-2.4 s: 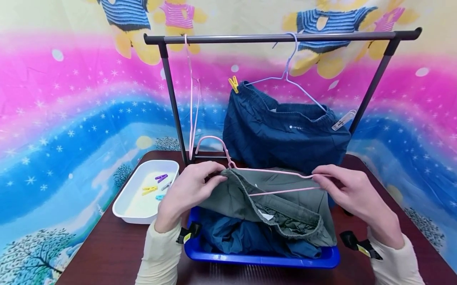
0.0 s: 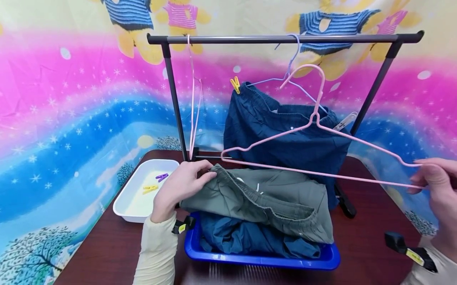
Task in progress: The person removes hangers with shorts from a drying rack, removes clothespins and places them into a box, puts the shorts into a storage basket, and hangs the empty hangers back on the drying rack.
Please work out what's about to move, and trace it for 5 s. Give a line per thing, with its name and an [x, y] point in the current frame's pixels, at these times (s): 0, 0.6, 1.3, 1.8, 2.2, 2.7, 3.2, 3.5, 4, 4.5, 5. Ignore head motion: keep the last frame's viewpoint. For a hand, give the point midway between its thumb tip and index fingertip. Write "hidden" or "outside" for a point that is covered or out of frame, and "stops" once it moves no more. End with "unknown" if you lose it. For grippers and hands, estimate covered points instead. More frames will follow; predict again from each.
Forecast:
pink wire hanger: [316, 144] [307, 140] [310, 126] [303, 108] [288, 102] [272, 92] [264, 88] [260, 85] [257, 96] [249, 100] [244, 99]
left hand: [218, 174] [208, 173] [185, 147] [176, 125] [176, 117] [180, 115] [180, 115] [180, 116] stops
right hand: [423, 162] [409, 159] [419, 147] [412, 129] [386, 119] [357, 105] [334, 98] [324, 92] [307, 102] [282, 125] [277, 140]

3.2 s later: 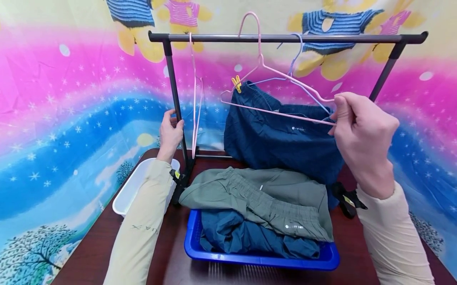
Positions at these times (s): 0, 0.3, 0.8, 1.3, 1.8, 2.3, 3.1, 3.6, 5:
pink wire hanger: [266, 87] [263, 84] [259, 95] [250, 99] [245, 99] stops
left hand: [181, 114] [181, 115] [181, 115] [181, 116] [181, 118] [183, 134] [191, 156] [198, 167] [202, 181]
right hand: [337, 99] [328, 92] [310, 102] [285, 125] [279, 141] [298, 151] [310, 165] [305, 175] [308, 181]

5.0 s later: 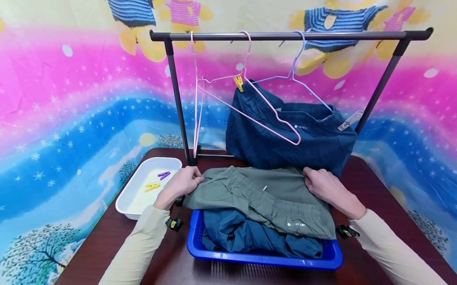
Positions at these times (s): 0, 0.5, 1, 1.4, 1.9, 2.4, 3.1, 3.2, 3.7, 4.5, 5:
olive green shorts: [264, 198] [262, 196] [265, 195] [267, 193] [268, 199] [266, 213] [264, 213] [264, 213] [265, 206] stops
left hand: [205, 180] [209, 173] [220, 172] [223, 175] [224, 189] [216, 203] [219, 181] [220, 180] [215, 176] [188, 143] [176, 124]
right hand: [311, 180] [307, 177] [304, 176] [302, 179] [306, 198] [322, 224] [318, 225] [311, 220] [299, 208] [330, 176] [350, 147]

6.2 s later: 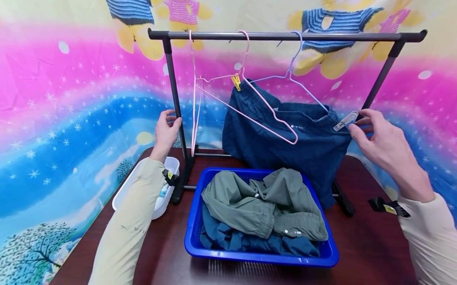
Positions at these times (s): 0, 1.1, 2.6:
dark blue shorts with white logo: [287, 138] [288, 141] [318, 138]
light blue wire hanger: [288, 76] [285, 77] [313, 61]
yellow clothespin: [236, 82] [233, 89] [246, 78]
large gray clothespin: [346, 120] [351, 116] [406, 100]
right hand: [358, 121] [354, 127] [409, 110]

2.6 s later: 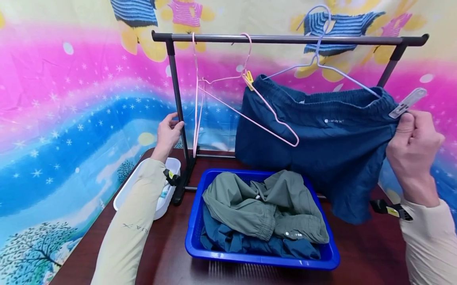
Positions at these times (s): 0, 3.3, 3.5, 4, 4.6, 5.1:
dark blue shorts with white logo: [319, 140] [280, 163] [276, 162] [272, 168] [267, 176] [265, 182]
light blue wire hanger: [315, 64] [257, 119] [252, 120] [250, 126] [260, 137] [260, 147]
yellow clothespin: [248, 80] [187, 137] [185, 142] [188, 154] [193, 159] [194, 165]
large gray clothespin: [408, 103] hidden [359, 136] [340, 135] [341, 144] [337, 156]
left hand: [182, 116] [183, 143] [189, 153] [195, 164] stops

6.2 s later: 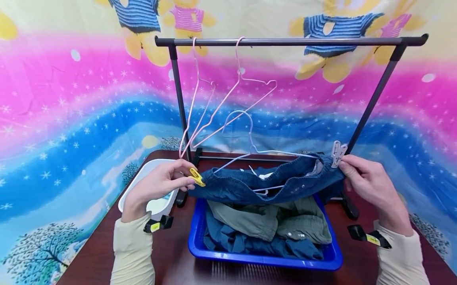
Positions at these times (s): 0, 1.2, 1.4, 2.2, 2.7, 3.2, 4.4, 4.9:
yellow clothespin: [196, 177] [173, 175] [169, 173] [153, 179] [149, 184] [145, 188] [147, 195] [147, 195]
left hand: [196, 178] [172, 176] [167, 175] [154, 179] [152, 185] [148, 187] [152, 183] [154, 173]

